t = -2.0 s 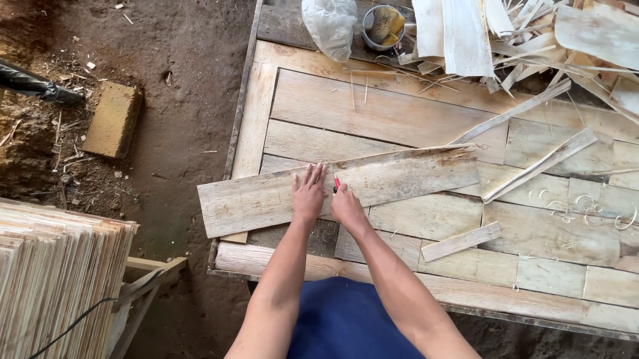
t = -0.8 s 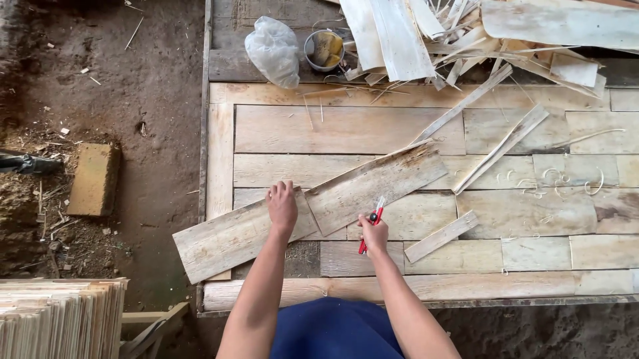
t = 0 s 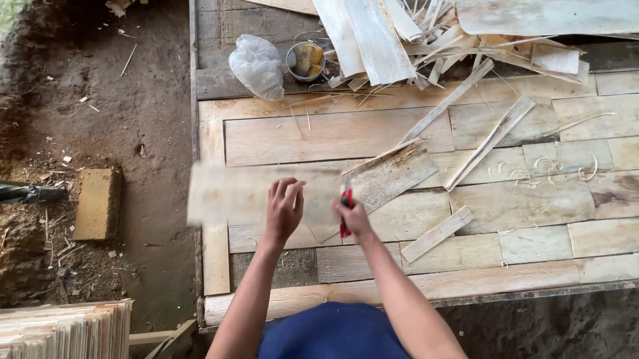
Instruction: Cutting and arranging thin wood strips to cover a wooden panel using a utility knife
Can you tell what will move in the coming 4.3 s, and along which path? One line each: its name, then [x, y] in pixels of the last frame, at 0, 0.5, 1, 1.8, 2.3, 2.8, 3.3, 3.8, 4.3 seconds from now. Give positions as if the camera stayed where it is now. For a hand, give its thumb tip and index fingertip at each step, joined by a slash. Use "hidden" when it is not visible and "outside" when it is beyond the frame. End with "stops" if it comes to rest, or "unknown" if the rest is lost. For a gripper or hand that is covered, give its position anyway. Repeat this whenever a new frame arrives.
red utility knife: [345, 207] [418, 156] [391, 219] [405, 242] [428, 247] [439, 245] [443, 238] [381, 234] [457, 242]
wide wood strip with a split brown edge: [384, 179] [384, 179] [373, 192] [272, 166] [290, 222] [318, 231] [316, 231] [301, 234] [308, 229]
wide plain pale wood strip: [262, 193] [400, 32] stops
short narrow wood strip: [437, 234] [437, 234] [437, 234] [437, 234] [437, 234] [443, 227] [447, 226] [441, 234] [444, 232]
left hand: [298, 190]/[305, 183] [308, 205]/[310, 186] [313, 206]/[314, 192] [259, 232]/[263, 222] [279, 258]/[286, 271] [295, 263]/[302, 277] [296, 266]/[303, 278] [287, 267]/[295, 278] [292, 263]/[299, 274]
right hand: [330, 200]/[336, 204] [403, 143]/[407, 146] [381, 211]/[383, 213] [389, 245]/[391, 243] [407, 256]/[429, 254] [409, 245]/[440, 251] [423, 242]/[431, 240] [373, 244]/[375, 247] [436, 234]/[444, 238]

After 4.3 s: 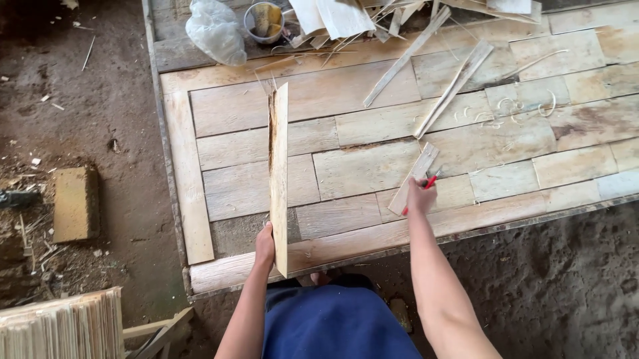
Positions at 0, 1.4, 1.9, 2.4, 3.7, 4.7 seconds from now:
red utility knife: [428, 183] [392, 204] [392, 204] [393, 205] [345, 202] [335, 236]
wide wood strip with a split brown edge: [279, 177] [307, 177] [305, 176] [302, 175] [308, 145] [348, 181]
short narrow wood strip: [415, 176] [431, 166] stops
left hand: [272, 222]/[280, 232] [283, 218]/[292, 225] [282, 218]/[290, 223] [282, 218]/[290, 223] [291, 229]/[290, 214] [269, 228]/[263, 215]
right hand: [409, 179]/[417, 182] [381, 212]/[383, 208] [381, 212]/[382, 208] [381, 212]/[383, 208] [322, 204]/[325, 198] [328, 208]/[335, 205]

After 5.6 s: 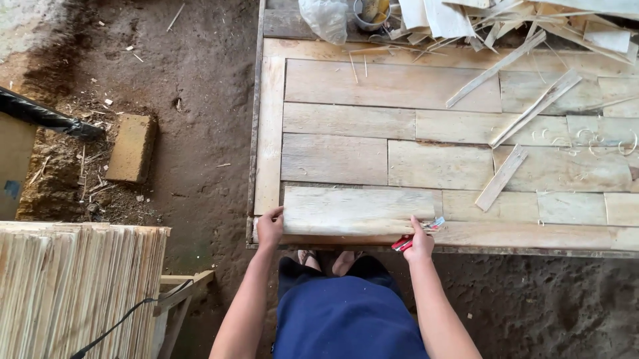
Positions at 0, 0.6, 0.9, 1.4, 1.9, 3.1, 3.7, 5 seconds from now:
red utility knife: [409, 239] [414, 243] [430, 239] [437, 213] [434, 206] [413, 190] [368, 199] [364, 208]
left hand: [283, 216]/[283, 207] [284, 215]/[281, 204] [284, 217]/[281, 206] [283, 218]/[279, 211] [282, 219]/[279, 213] [343, 211]/[350, 196] [349, 211]/[353, 191] [350, 213]/[350, 190]
right hand: [411, 216]/[417, 224] [416, 219]/[422, 229] [419, 219]/[427, 230] [421, 217]/[428, 219] [421, 210]/[426, 208] [399, 196]/[403, 203] [361, 197]/[363, 207] [358, 208]/[359, 218]

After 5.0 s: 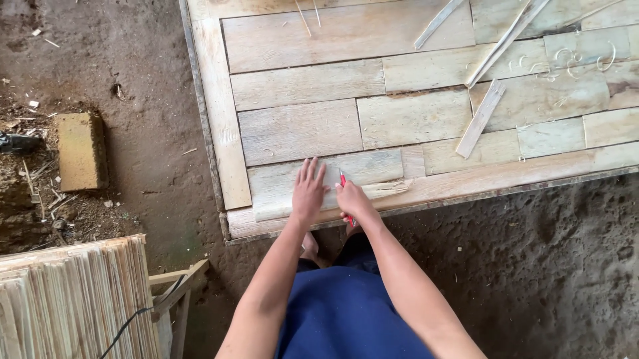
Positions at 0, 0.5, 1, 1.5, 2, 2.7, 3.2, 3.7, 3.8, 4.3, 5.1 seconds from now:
red utility knife: [343, 183] [347, 189] [348, 166] [320, 132] [316, 132] [323, 155] [423, 144] [480, 136] [480, 136] [403, 126] [333, 152]
wide wood strip with a split brown edge: [327, 184] [327, 186] [324, 169] [302, 142] stops
short narrow wood strip: [481, 119] [481, 119] [481, 119] [481, 119] [481, 119] [481, 119] [481, 119] [486, 110] [487, 111] [393, 95] [305, 131]
left hand: [330, 189]/[326, 165] [324, 163]/[323, 164] [317, 143]/[319, 145] [294, 119]/[295, 120] [306, 142]/[304, 117] [306, 140]/[304, 117] [309, 139]/[303, 115] [307, 150]/[301, 126] [308, 150]/[302, 126] [308, 150]/[303, 127] [309, 143]/[300, 121]
right hand: [337, 185]/[340, 194] [341, 186]/[342, 196] [342, 165]/[342, 178] [315, 130]/[318, 144] [313, 135]/[320, 143] [314, 162]/[323, 170] [411, 146]/[411, 153] [458, 145]/[479, 144] [458, 143]/[479, 146] [376, 136]/[391, 127] [320, 161]/[328, 157]

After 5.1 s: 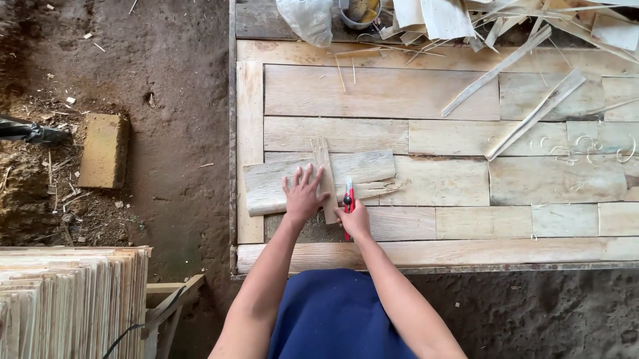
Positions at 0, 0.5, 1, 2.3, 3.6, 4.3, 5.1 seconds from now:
red utility knife: [348, 202] [348, 204] [345, 201] [414, 184] [351, 204] stops
short narrow wood strip: [326, 181] [327, 181] [325, 176] [355, 174] [327, 194] [328, 188] [327, 187]
left hand: [328, 192]/[322, 169] [331, 196]/[325, 169] [327, 183]/[318, 162] [300, 188]/[315, 158] [328, 189]/[325, 167] [328, 197]/[325, 171] [329, 197]/[325, 172]
right hand: [335, 209]/[343, 206] [335, 210]/[343, 207] [334, 210]/[336, 207] [393, 178]/[397, 182] [337, 215]/[339, 210] stops

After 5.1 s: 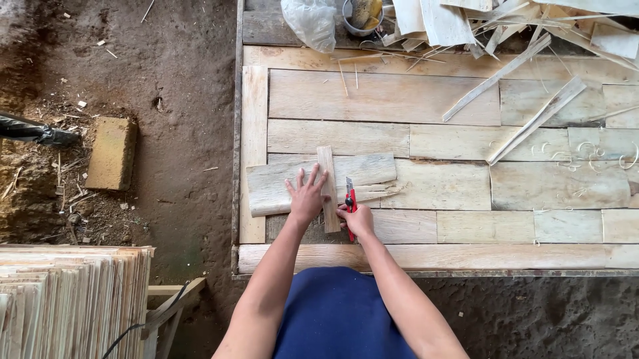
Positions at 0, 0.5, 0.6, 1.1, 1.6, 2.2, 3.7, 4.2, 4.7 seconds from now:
red utility knife: [350, 202] [351, 203] [352, 202] [349, 202] [340, 173] [336, 169] [338, 174] [336, 168] [339, 189]
right hand: [336, 212]/[338, 209] [337, 212]/[338, 209] [338, 212]/[339, 208] [336, 211]/[339, 208] [335, 181]/[341, 185] [328, 179]/[335, 183] [335, 181]/[340, 187] [331, 176]/[337, 183] [336, 195]/[341, 203]

